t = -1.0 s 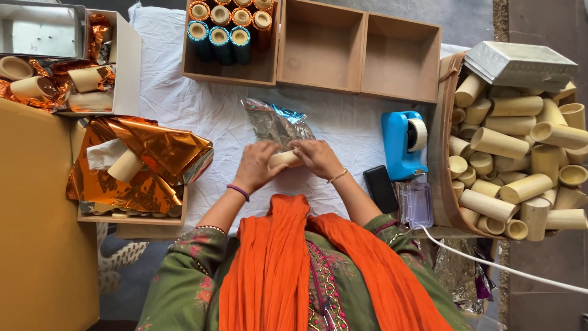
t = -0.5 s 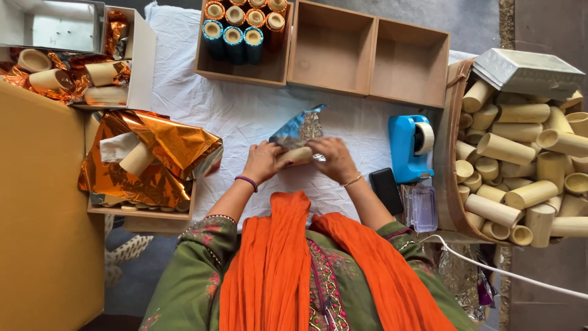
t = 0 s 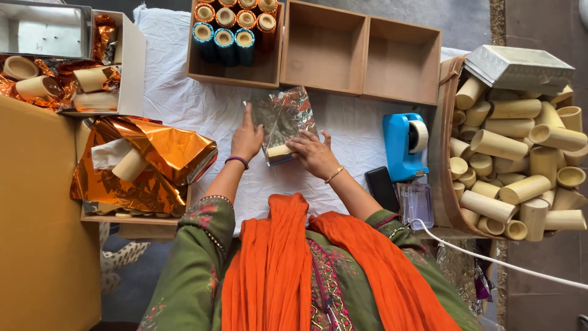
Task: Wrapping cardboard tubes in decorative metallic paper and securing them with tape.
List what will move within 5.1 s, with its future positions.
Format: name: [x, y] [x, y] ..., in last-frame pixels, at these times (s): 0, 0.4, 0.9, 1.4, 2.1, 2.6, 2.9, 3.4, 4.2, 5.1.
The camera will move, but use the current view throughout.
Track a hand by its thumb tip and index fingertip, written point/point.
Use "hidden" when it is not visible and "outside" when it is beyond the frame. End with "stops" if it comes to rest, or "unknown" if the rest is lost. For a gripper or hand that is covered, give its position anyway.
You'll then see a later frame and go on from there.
cardboard tube: [281, 151] [284, 144] [285, 136] [284, 130] [273, 131] [272, 122] [271, 119] [269, 114] [275, 118] [274, 103]
blue and silver metallic paper sheet: [284, 119] [285, 116] [278, 115] [280, 116] [272, 126] [272, 121] [270, 119] [266, 115] [272, 118] [271, 104]
left hand: [263, 127]/[250, 108] [281, 154]/[277, 144] [279, 149]/[273, 131] [273, 143]/[270, 130] [268, 148]/[263, 127] [265, 138]/[260, 118] [262, 134]/[259, 115] [262, 127]/[258, 111] [266, 132]/[262, 113] [262, 116]/[263, 103]
right hand: [295, 156]/[288, 144] [295, 147]/[287, 137] [289, 139]/[280, 133] [292, 139]/[293, 125] [279, 130]/[274, 123] [278, 133]/[269, 119] [277, 123]/[269, 110] [275, 122]/[268, 106] [281, 135]/[274, 111] [278, 109]/[274, 102]

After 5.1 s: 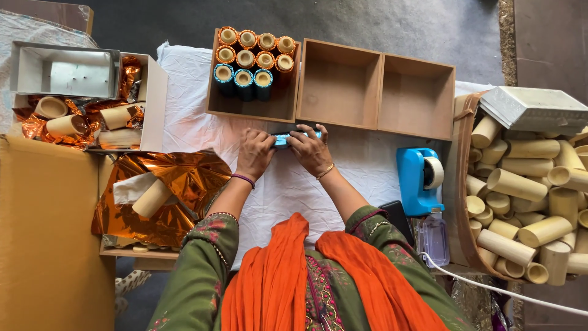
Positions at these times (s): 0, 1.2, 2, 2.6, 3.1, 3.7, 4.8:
cardboard tube: [288, 140] [283, 141] [308, 150] [319, 206] [306, 200] [312, 205] [321, 205]
blue and silver metallic paper sheet: [285, 140] [283, 141] [309, 149] [320, 205] [306, 196] [312, 204] [321, 204]
left hand: [275, 151]/[276, 139] [277, 141]/[270, 130] [300, 171]/[294, 151] [313, 219]/[310, 193] [303, 200]/[306, 189] [308, 197]/[312, 193] [317, 205]/[320, 191]
right hand: [291, 145]/[288, 138] [291, 144]/[291, 147] [309, 176]/[319, 161] [310, 219]/[319, 196] [306, 215]/[317, 196] [312, 218]/[318, 207] [318, 218]/[327, 210]

